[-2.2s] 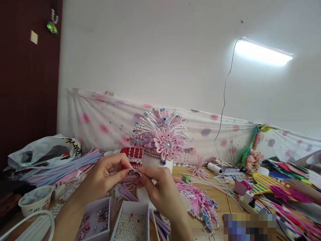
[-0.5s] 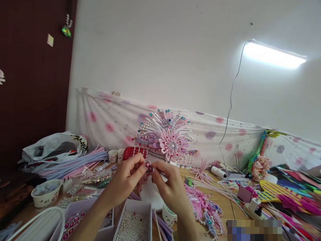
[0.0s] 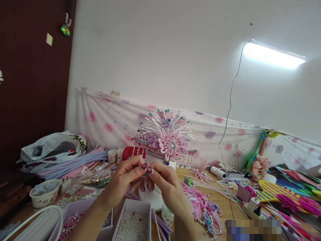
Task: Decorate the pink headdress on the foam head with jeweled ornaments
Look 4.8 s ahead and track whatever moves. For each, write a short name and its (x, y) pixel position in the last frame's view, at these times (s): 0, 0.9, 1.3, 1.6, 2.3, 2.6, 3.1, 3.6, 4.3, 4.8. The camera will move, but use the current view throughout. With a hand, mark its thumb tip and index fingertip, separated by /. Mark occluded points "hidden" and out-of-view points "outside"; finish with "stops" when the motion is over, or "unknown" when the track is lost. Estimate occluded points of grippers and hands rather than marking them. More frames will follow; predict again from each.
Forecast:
silver jeweled ornament: (147, 171) (138, 179) (142, 163) (147, 163) (148, 173) (149, 178) (149, 174) (150, 170) (151, 170) outside
left hand: (150, 164)/(139, 175) (143, 169)/(133, 182) (144, 160)/(139, 169) (146, 159)/(141, 172) (145, 161)/(142, 176) (148, 173)/(143, 183) (144, 160)/(141, 171) (150, 165)/(148, 176) (150, 170)/(147, 178) outside
right hand: (146, 168)/(148, 185) (139, 169)/(143, 187) (146, 159)/(144, 176) (149, 161)/(150, 175) (150, 163)/(149, 178) (150, 168)/(157, 185) (148, 162)/(149, 176) (153, 164)/(155, 181) outside outside

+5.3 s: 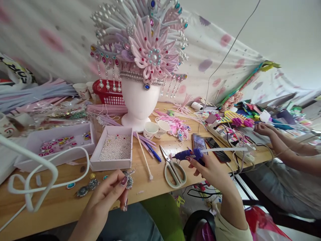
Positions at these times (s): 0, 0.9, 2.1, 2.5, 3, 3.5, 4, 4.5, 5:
silver jeweled ornament: (129, 181) (128, 181) (129, 182) (129, 182) (125, 181) (122, 179) (120, 181) (130, 183) (131, 187)
blue hot glue gun: (193, 155) (166, 184) (172, 181) (170, 185) (190, 149) (185, 151) stops
wooden stick with glue-coated tips: (144, 156) (144, 156) (144, 156) (144, 156) (144, 156) (144, 156) (168, 182) (178, 170) (160, 155)
left hand: (129, 175)/(127, 191) (126, 179)/(131, 193) (125, 179)/(126, 199) (125, 178)/(127, 196) (121, 177)/(125, 190) (119, 177)/(120, 193) (117, 178)/(117, 194) (126, 180)/(128, 192) (127, 181)/(125, 196)
right hand: (188, 157)/(191, 164) (173, 188)/(162, 191) (172, 188)/(164, 173) (173, 190)/(162, 183) (184, 147)/(184, 154) (181, 172)/(183, 174) (163, 171)/(152, 165) (167, 154)/(167, 168) (145, 147)/(150, 169)

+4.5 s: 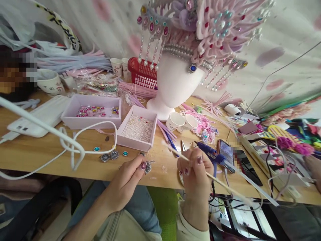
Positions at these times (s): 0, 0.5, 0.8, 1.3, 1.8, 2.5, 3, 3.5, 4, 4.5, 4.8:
wooden stick with glue-coated tips: (208, 175) (185, 151) (180, 149) (193, 153) (196, 155) (201, 163) (206, 172) (205, 181) (200, 194) (186, 195) (190, 195)
left hand: (145, 163)/(144, 175) (145, 165)/(141, 177) (146, 165)/(139, 178) (147, 165)/(139, 177) (147, 165)/(138, 176) (147, 161)/(142, 174) (147, 160)/(141, 173) (147, 159)/(140, 173) stops
right hand: (201, 154)/(193, 168) (171, 137)/(171, 161) (165, 138)/(166, 164) (167, 144)/(166, 172) (170, 146)/(167, 175) (171, 148)/(165, 178) (173, 152)/(164, 178) (175, 154)/(162, 179) (174, 159)/(159, 180) (173, 164)/(157, 179) (174, 161)/(157, 178)

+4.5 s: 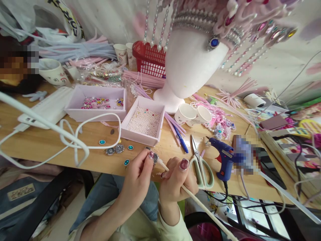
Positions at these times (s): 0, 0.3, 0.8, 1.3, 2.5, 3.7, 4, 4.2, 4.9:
silver jeweled ornament: (154, 158) (154, 157) (153, 158) (154, 162) (154, 164) (156, 158) (163, 167) (165, 166) (161, 161)
wooden stick with glue-coated tips: (198, 201) (202, 201) (201, 196) (187, 188) (187, 186) (211, 187) (217, 179) (207, 173) (208, 179)
left hand: (153, 153)/(151, 166) (152, 154)/(151, 168) (151, 153)/(153, 167) (149, 157)/(156, 163) (148, 160)/(152, 163) (154, 156)/(153, 166) (160, 163)/(162, 171) (162, 162)/(167, 168) (159, 158)/(160, 166)
right hand: (182, 163)/(163, 178) (184, 160)/(163, 176) (183, 159)/(164, 176) (183, 166)/(166, 182) (181, 165)/(168, 183) (185, 154)/(172, 178) (208, 154)/(186, 173) (201, 150)/(179, 170) (201, 154)/(180, 174)

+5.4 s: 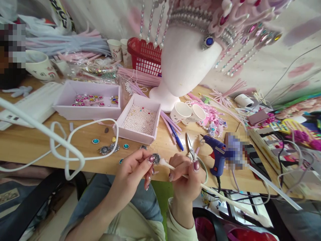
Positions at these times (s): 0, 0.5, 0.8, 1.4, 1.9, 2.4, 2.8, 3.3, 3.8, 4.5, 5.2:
silver jeweled ornament: (156, 159) (158, 158) (156, 158) (156, 158) (153, 153) (153, 152) (152, 152) (153, 152) (156, 151) (161, 158) (162, 160)
wooden stick with glue-coated tips: (213, 191) (209, 184) (210, 192) (194, 184) (188, 177) (189, 177) (189, 181) (193, 184) (197, 186) (203, 185) (203, 184)
left hand: (155, 156)/(153, 168) (158, 156)/(156, 167) (156, 155)/(155, 165) (156, 156)/(156, 164) (155, 150)/(154, 157) (155, 151)/(153, 157) (154, 149)/(152, 159) (152, 150)/(151, 160) (156, 152)/(152, 160) (163, 158)/(157, 169) (162, 160)/(158, 171)
right hand: (194, 160)/(170, 182) (193, 158)/(176, 189) (191, 164)/(181, 168) (182, 160)/(175, 174) (175, 161)/(168, 170) (184, 159)/(170, 168) (179, 158)/(167, 167) (178, 158)/(167, 167) (182, 157)/(169, 167) (189, 157)/(176, 175) (189, 157)/(177, 177)

